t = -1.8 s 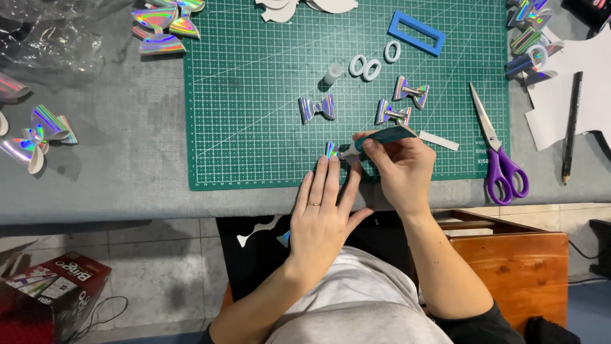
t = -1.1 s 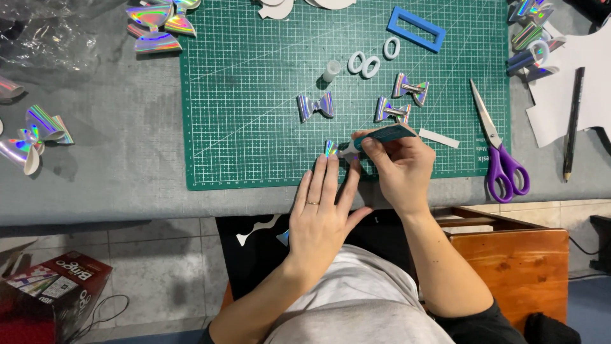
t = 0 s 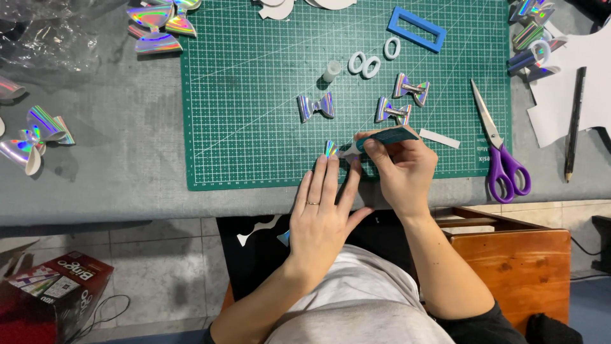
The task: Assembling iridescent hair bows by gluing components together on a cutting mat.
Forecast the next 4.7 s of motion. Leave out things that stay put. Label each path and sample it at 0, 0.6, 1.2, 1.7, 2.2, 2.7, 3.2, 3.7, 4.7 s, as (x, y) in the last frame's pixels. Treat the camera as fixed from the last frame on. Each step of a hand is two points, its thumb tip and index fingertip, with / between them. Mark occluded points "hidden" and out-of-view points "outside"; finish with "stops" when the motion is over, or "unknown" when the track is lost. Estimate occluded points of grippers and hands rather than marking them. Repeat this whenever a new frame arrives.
dark green glue tube: (381, 138) (381, 137) (379, 145) (413, 83) (353, 40) stops
small white hair elastic: (371, 67) (371, 67) (371, 67) (371, 67) (371, 67) (371, 67) (379, 60) (373, 101) (362, 146)
left hand: (370, 208)/(355, 164) (369, 206)/(354, 162) (368, 206)/(354, 161) (371, 203)/(354, 158) (370, 202)/(355, 158) (361, 207)/(349, 163) (341, 175)/(332, 151) (350, 147)/(342, 123) (346, 142)/(345, 125)
right hand: (368, 140)/(370, 137) (369, 139)/(371, 133) (368, 142)/(373, 140) (403, 86)/(400, 76) (352, 45)/(352, 32) (374, 55)/(376, 21) (380, 54)/(387, 45) (363, 97)/(369, 85) (360, 145)/(386, 127)

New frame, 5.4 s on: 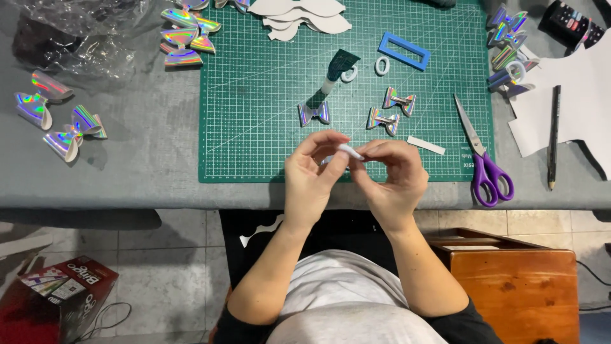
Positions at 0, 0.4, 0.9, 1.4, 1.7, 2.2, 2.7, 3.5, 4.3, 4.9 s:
small white hair elastic: (350, 152) (357, 158) (353, 157) (350, 149) (345, 154) stops
left hand: (346, 155)/(344, 138) (350, 158)/(350, 146) (350, 161)/(348, 146) (344, 153)/(343, 139) (339, 160)/(340, 143) (333, 157)/(328, 149) (332, 158)/(327, 151) (335, 164)/(336, 155) (332, 180)/(334, 159) (330, 183)/(336, 156)
right hand: (351, 162)/(375, 149) (356, 164)/(385, 144) (357, 162)/(376, 154) (351, 153)/(365, 145) (345, 157)/(355, 147) (345, 157)/(353, 147) (343, 158)/(351, 149) (341, 159)/(349, 146) (353, 168)/(346, 157) (354, 174)/(346, 155)

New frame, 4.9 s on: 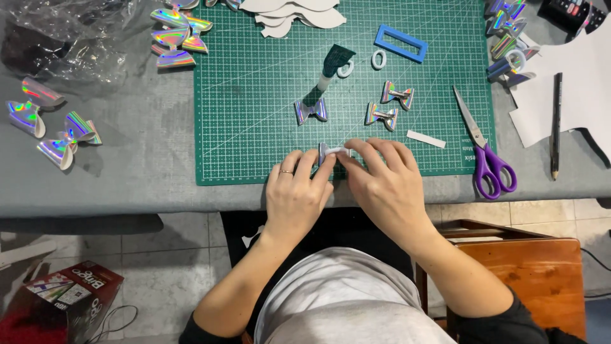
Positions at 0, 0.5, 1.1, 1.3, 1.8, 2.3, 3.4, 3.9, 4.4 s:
right hand: (351, 172)/(341, 153) (351, 178)/(341, 152) (336, 202)/(343, 151) stops

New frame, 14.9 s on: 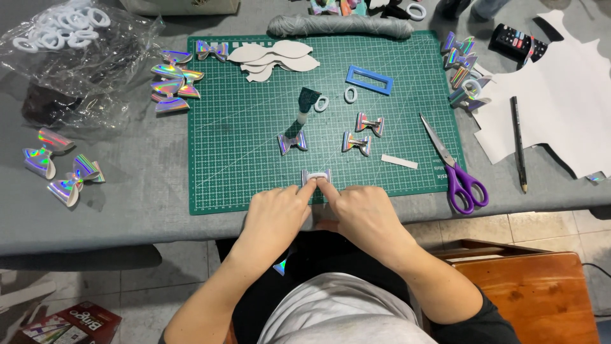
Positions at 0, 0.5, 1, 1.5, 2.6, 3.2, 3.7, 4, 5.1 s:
left hand: (308, 212)/(311, 181) (309, 211)/(311, 180) (309, 212)/(311, 181) (308, 211)/(310, 181) (309, 211)/(311, 181) (298, 207)/(309, 180) stops

